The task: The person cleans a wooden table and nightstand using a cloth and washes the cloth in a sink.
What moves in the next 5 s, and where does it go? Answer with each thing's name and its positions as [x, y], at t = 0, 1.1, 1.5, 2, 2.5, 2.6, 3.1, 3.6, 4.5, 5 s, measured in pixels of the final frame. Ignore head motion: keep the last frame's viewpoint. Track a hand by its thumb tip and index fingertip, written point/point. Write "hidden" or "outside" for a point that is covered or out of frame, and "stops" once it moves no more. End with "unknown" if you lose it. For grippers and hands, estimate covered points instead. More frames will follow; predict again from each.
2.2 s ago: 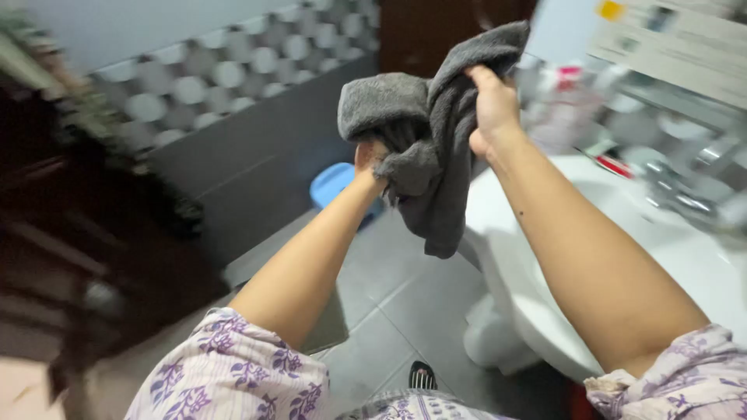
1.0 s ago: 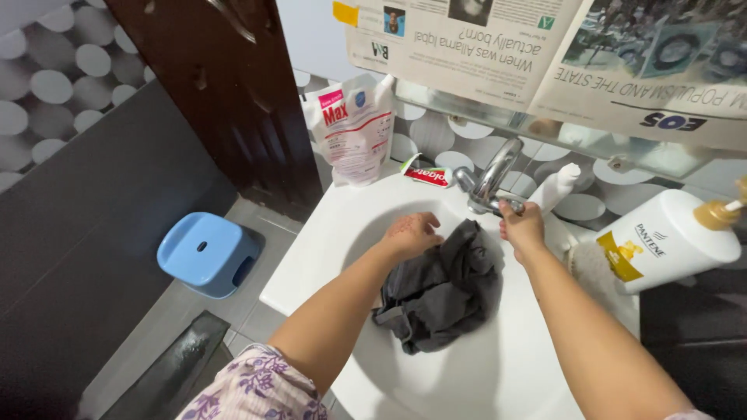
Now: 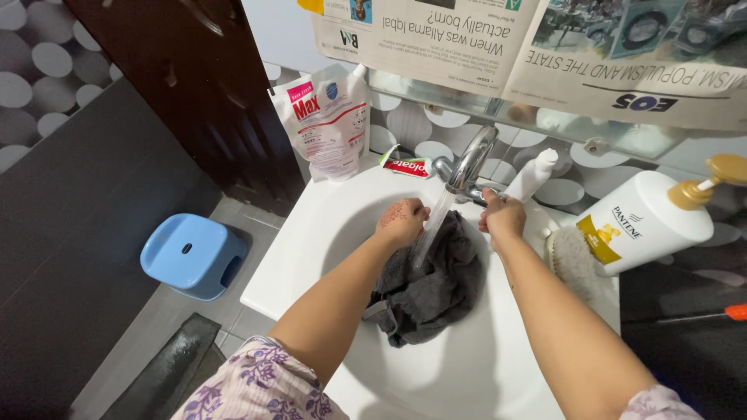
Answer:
left hand: [428, 208]/[423, 221] [317, 283]/[312, 260] outside outside outside outside unknown
right hand: [484, 188]/[486, 203] [346, 246]/[343, 226] [142, 344]/[116, 311] outside outside outside outside unknown

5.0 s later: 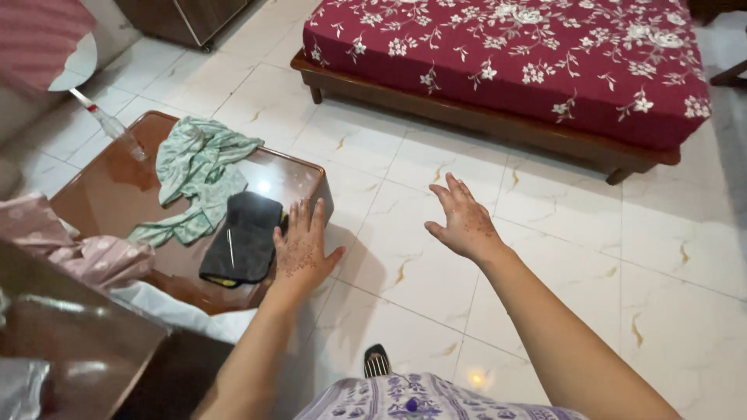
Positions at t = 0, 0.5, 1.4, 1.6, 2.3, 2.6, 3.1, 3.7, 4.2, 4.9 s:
gray and yellow microfiber cloth: [243, 239] [243, 239] [256, 225] [259, 229] [206, 153] [243, 181] [316, 265] outside outside outside
left hand: [344, 250]/[319, 199] [316, 219]/[286, 188] [266, 241]/[236, 230] [268, 244]/[238, 234] [177, 161]/[167, 158] [197, 167]/[186, 170] [314, 318]/[299, 329] outside outside outside
right hand: [428, 226]/[435, 187] [361, 170]/[357, 140] [287, 214]/[280, 211] [284, 219]/[280, 219] [200, 122]/[182, 113] [215, 130]/[218, 123] [283, 278]/[276, 279] outside outside outside

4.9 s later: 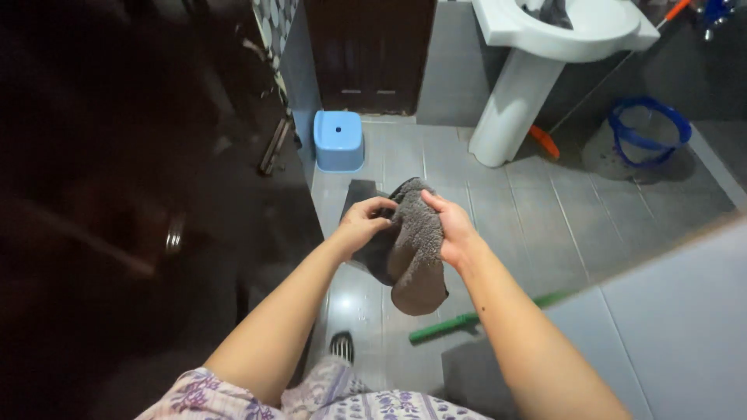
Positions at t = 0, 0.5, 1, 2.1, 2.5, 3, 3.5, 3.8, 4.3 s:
gray and yellow microfiber cloth: [411, 245] [430, 159] [475, 98] [539, 3] [533, 10] [523, 31] [524, 37] [525, 34] [524, 40]
left hand: [390, 224]/[397, 210] [429, 142]/[422, 121] [484, 67]/[486, 70] outside outside [526, 2]/[534, 6] stops
right hand: [426, 191]/[412, 192] [463, 108]/[449, 111] [526, 52]/[519, 51] outside outside outside outside outside outside

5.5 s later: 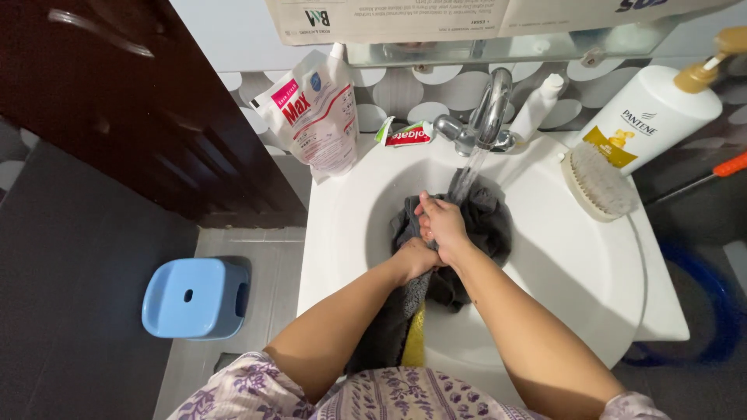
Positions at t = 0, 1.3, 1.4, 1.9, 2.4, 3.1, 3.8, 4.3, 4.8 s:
gray and yellow microfiber cloth: [403, 303] outside outside outside outside outside hidden hidden hidden
left hand: [445, 264]/[432, 266] outside/[148, 397] outside outside outside unknown
right hand: [421, 194]/[419, 212] outside/[161, 410] outside outside outside unknown

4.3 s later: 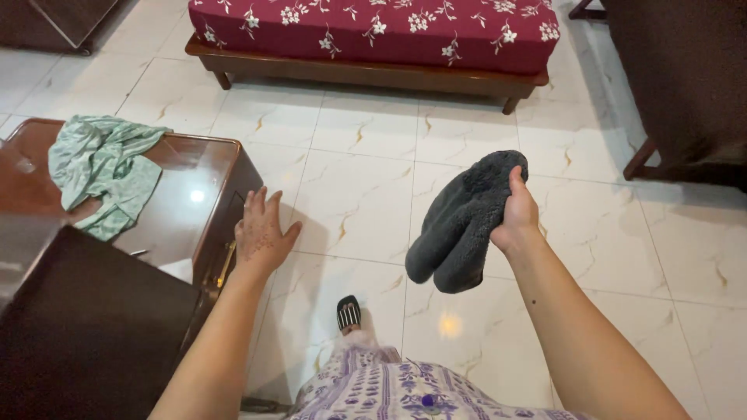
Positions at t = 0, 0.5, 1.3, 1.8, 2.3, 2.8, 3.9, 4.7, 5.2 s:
gray and yellow microfiber cloth: [465, 224] [438, 103] outside outside outside outside outside outside outside
left hand: [299, 226]/[277, 191] [276, 109]/[255, 81] [241, 41]/[211, 24] outside outside outside outside outside outside
right hand: [520, 166]/[485, 165] [483, 55]/[460, 60] outside outside outside outside outside outside outside

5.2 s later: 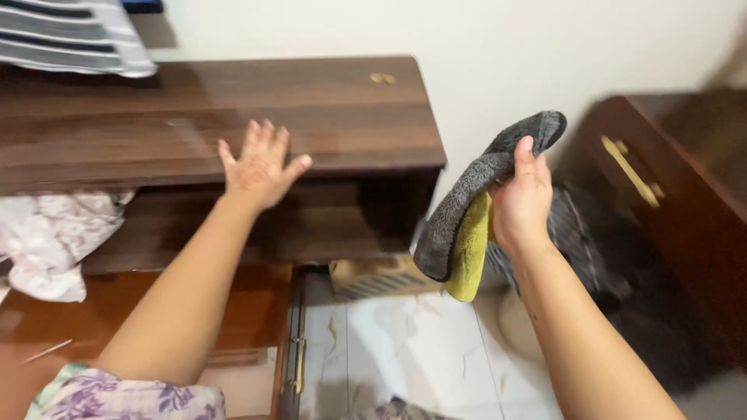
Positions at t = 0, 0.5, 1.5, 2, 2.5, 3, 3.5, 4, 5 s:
gray and yellow microfiber cloth: [476, 208] [442, 170] [322, 149] [426, 153] [403, 149] [231, 161] [232, 148] [411, 168] [298, 192]
left hand: [309, 162]/[281, 127] [242, 159]/[217, 134] [167, 134]/[129, 119] [175, 140]/[135, 127] [85, 161]/[47, 140] [67, 168]/[4, 139] [91, 153]/[15, 122] [93, 162]/[41, 138] [79, 161]/[33, 141]
right hand: [531, 143]/[512, 142] [382, 167]/[375, 145] [163, 115]/[169, 107] [372, 82]/[381, 73] [333, 115]/[343, 95] [73, 115]/[90, 100] [87, 156]/[71, 141] [345, 135]/[348, 112] [191, 208]/[184, 173]

